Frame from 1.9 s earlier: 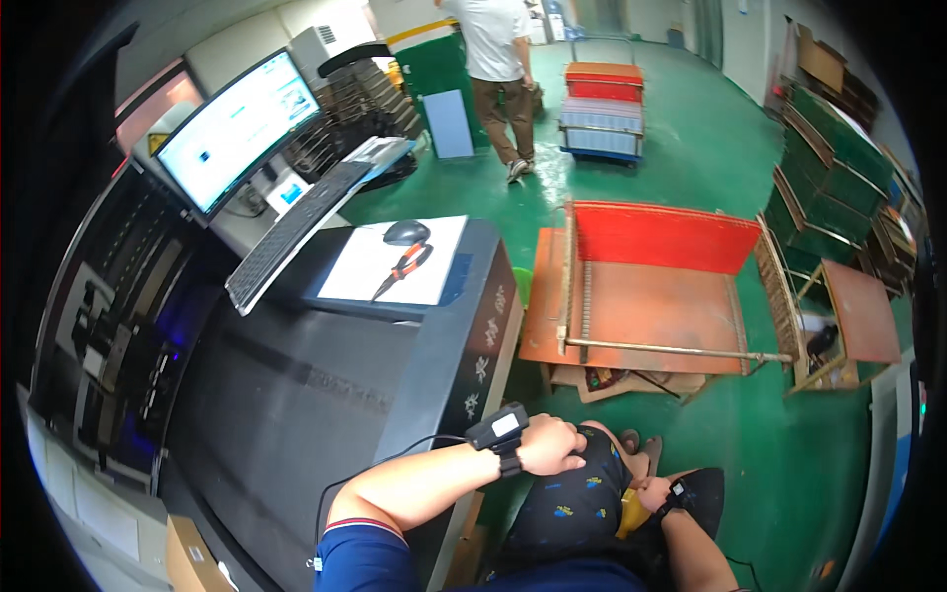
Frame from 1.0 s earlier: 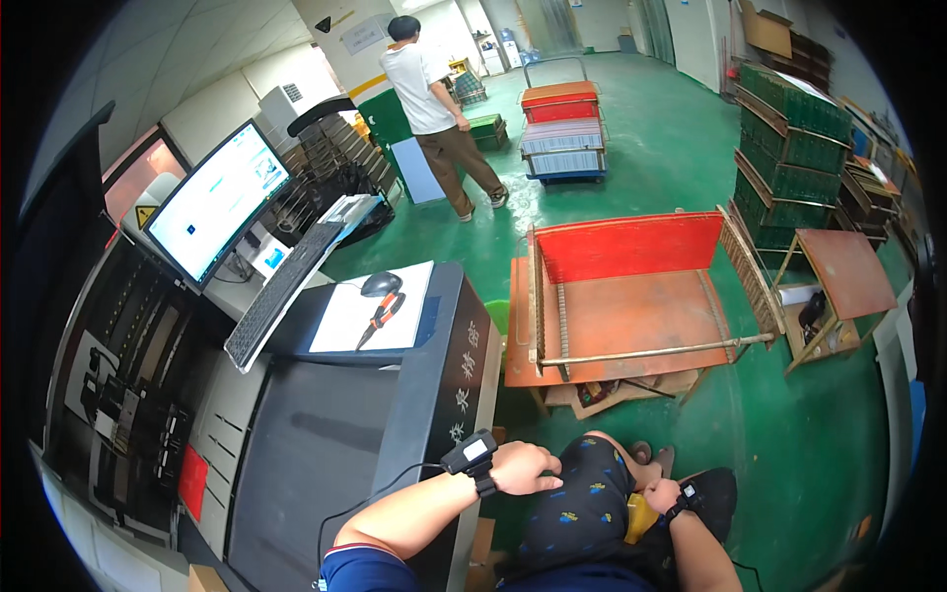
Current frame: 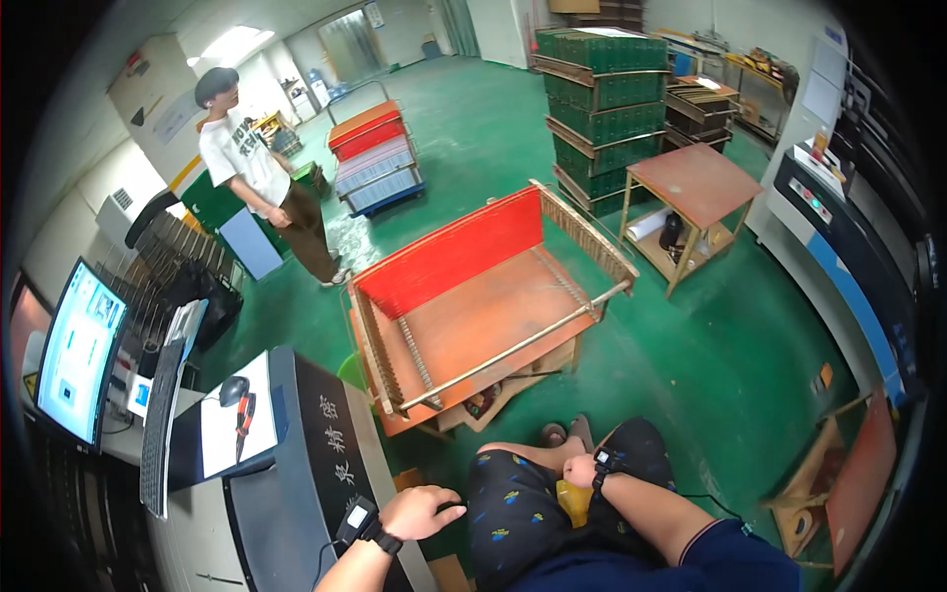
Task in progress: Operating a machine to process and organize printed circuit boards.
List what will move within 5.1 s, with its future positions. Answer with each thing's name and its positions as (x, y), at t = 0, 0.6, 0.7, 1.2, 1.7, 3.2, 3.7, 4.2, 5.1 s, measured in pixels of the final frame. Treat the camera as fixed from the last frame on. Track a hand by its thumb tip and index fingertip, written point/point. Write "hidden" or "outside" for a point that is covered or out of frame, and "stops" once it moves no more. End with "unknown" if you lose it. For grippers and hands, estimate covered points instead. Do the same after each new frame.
red printed circuit board: (451, 255) (451, 255) (451, 255) (451, 255) (451, 255) (451, 255) (462, 248) (440, 170) (431, 418)
left hand: (462, 510)/(457, 500) (462, 507)/(457, 497) (463, 506)/(457, 496) (466, 500)/(459, 491) (456, 499)/(451, 489) (419, 274)/(413, 261) (396, 251)/(392, 246) (357, 158)/(349, 163) (402, 432)/(394, 417)
right hand: (564, 473)/(563, 474) (566, 472)/(566, 473) (567, 472)/(567, 473) (573, 467)/(574, 467) (568, 469)/(569, 469) (567, 468)/(565, 471) (608, 445)/(606, 444) (598, 433)/(595, 432) (564, 461)/(549, 485)

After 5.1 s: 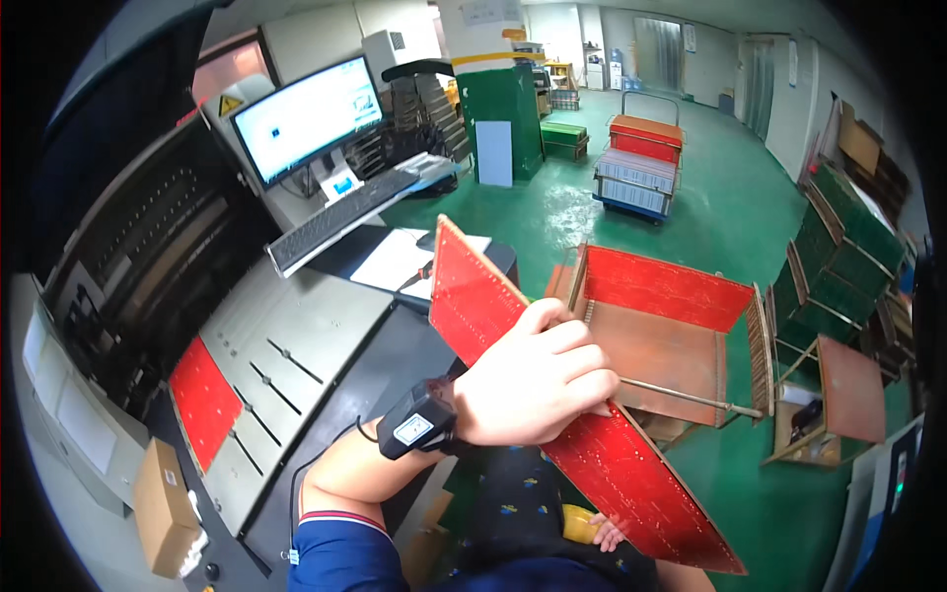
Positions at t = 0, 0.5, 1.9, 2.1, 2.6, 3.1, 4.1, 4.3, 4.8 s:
red printed circuit board: (204, 400) (204, 400) (204, 400) (223, 329) (126, 338) (142, 484) (166, 502) (154, 498) (130, 437)
red printed circuit board: (570, 407) (602, 345) (310, 322) (312, 320) (280, 282) (282, 375) (212, 407) stops
left hand: (596, 402)/(609, 387) (541, 319)/(548, 284) (218, 416)/(201, 416) (201, 412)/(198, 416) (196, 483)/(204, 472) (208, 510)/(219, 474) (223, 511)/(229, 475) (222, 511)/(227, 479) (205, 524)/(212, 490)
right hand: (625, 519)/(596, 528) (652, 458)/(633, 470) (379, 342)/(380, 367) (382, 342)/(379, 367) (383, 333)/(388, 361) (344, 347)/(351, 361) (255, 404)/(254, 391) (269, 406)/(263, 383) (379, 491)/(365, 464)

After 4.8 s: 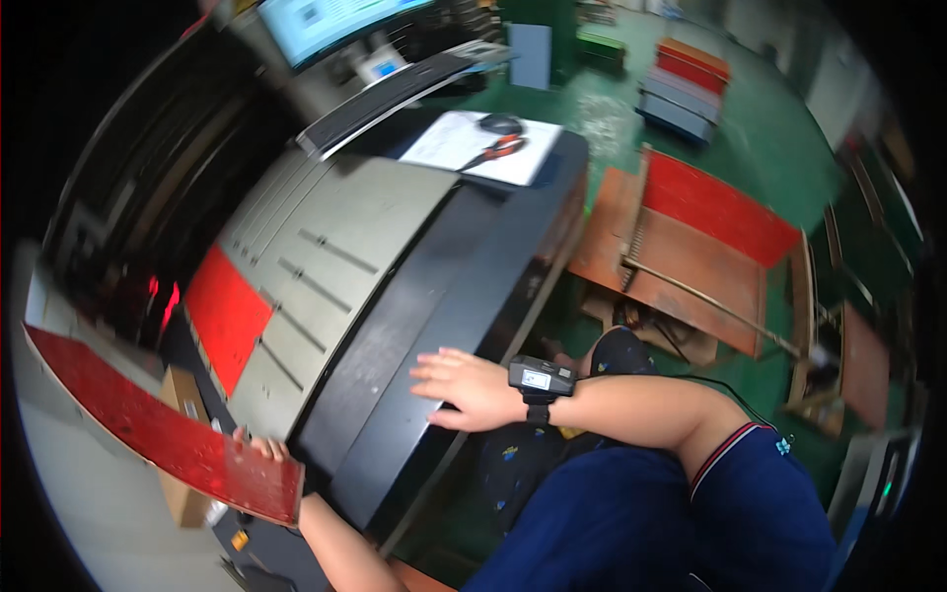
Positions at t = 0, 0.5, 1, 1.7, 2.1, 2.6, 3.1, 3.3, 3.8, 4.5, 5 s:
red printed circuit board: (160, 429) (375, 212) (764, 272) (745, 258) (746, 265) (741, 288) (743, 288) (757, 297) (767, 301) stops
left hand: (235, 469)/(238, 428) (409, 313)/(413, 293) (602, 193)/(598, 191) (592, 188)/(600, 194) (599, 187)/(602, 194) (602, 186)/(589, 178) (759, 287)/(747, 251) (762, 281)/(748, 246) (791, 210)/(791, 187) (714, 337)/(726, 315) (711, 342)/(710, 334)
right hand: (433, 417)/(415, 387) (625, 420)/(587, 356) (875, 411)/(877, 393) (830, 289)/(827, 287) (821, 301)/(821, 303) (801, 323)/(801, 326) (660, 517)/(656, 522) (632, 535)/(624, 539) (700, 497)/(700, 498) (731, 319)/(728, 328) (734, 337)/(732, 343)

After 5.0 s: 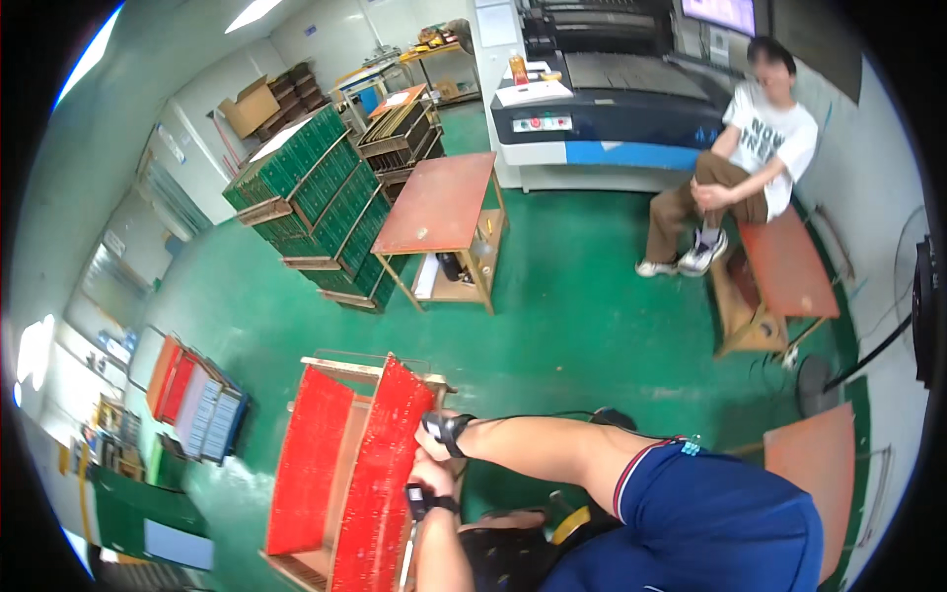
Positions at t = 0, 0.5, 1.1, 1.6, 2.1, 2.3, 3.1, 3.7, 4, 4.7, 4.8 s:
left hand: (437, 457)/(429, 460) (432, 464)/(428, 473) (445, 469)/(428, 459) (254, 485)/(214, 461) (351, 463)/(326, 458) (271, 496)/(258, 488) (92, 499)/(87, 486) (115, 486)/(103, 476) (357, 488)/(336, 483) (346, 519)/(319, 525) (331, 523)/(311, 528)
right hand: (426, 449)/(433, 444) (426, 452)/(435, 455) (573, 448)/(577, 449) (581, 450)/(581, 451) (584, 443)/(586, 445) (558, 448)/(563, 450) (579, 442)/(582, 445) (582, 433)/(584, 434) (562, 450)/(564, 452) (580, 436)/(581, 438) (574, 438)/(575, 439)

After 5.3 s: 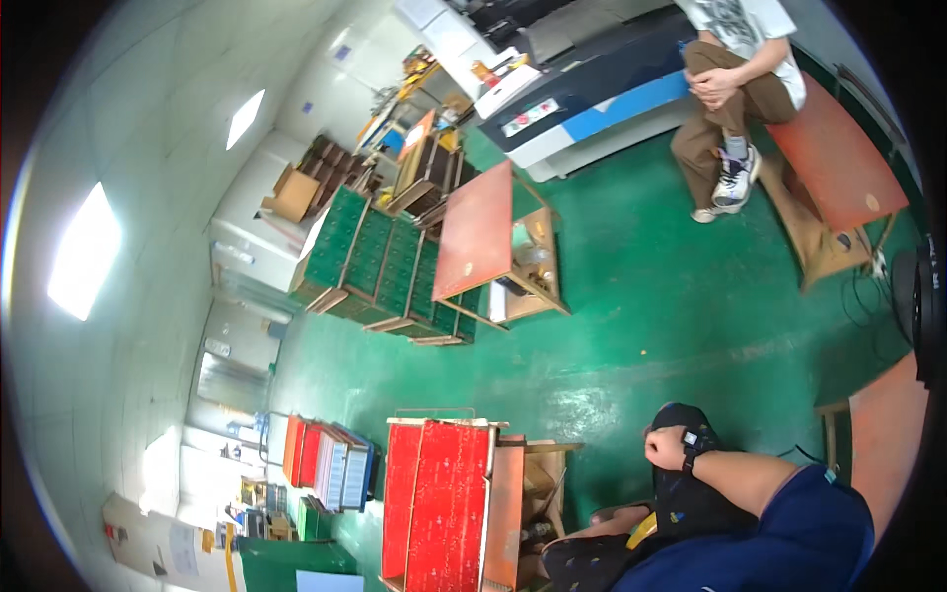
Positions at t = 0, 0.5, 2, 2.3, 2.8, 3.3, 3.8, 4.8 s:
left hand: outside outside outside/(443, 591) outside outside stops
right hand: (645, 447)/(649, 448) (642, 448)/(646, 449) (592, 490)/(595, 490) (576, 510)/(580, 508) (573, 523)/(576, 521) (568, 555)/(571, 548) (568, 537)/(570, 533) (565, 539)/(569, 534)

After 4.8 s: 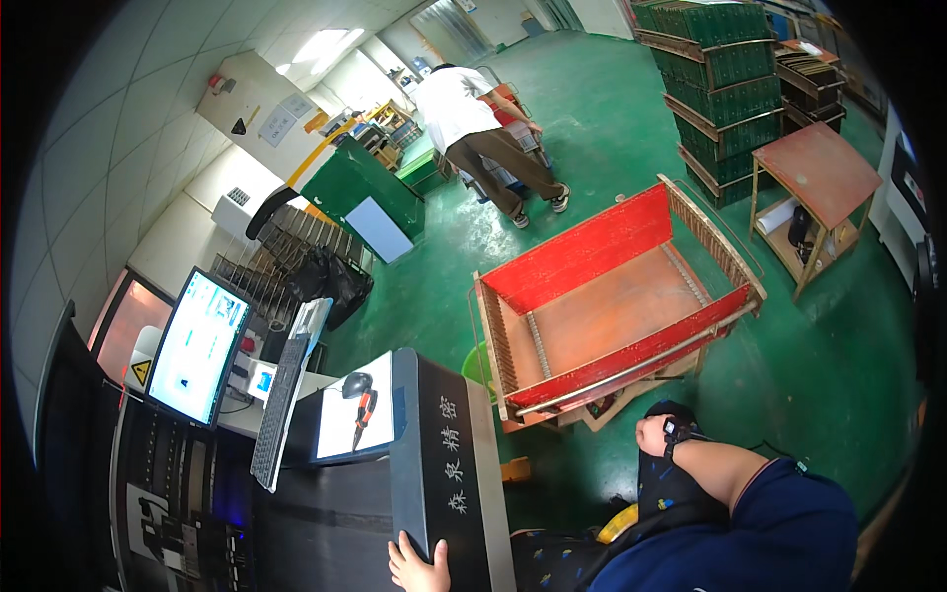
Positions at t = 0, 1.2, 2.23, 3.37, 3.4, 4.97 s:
left hand: (444, 546)/(399, 537) (447, 537)/(405, 528) (453, 538)/(414, 530) (421, 563)/(389, 554) (423, 563)/(395, 555) outside
right hand: (639, 434)/(642, 433) (653, 426)/(654, 428) (531, 542)/(534, 541) (595, 308)/(607, 310) (603, 310)/(612, 309) (277, 555)/(291, 552)

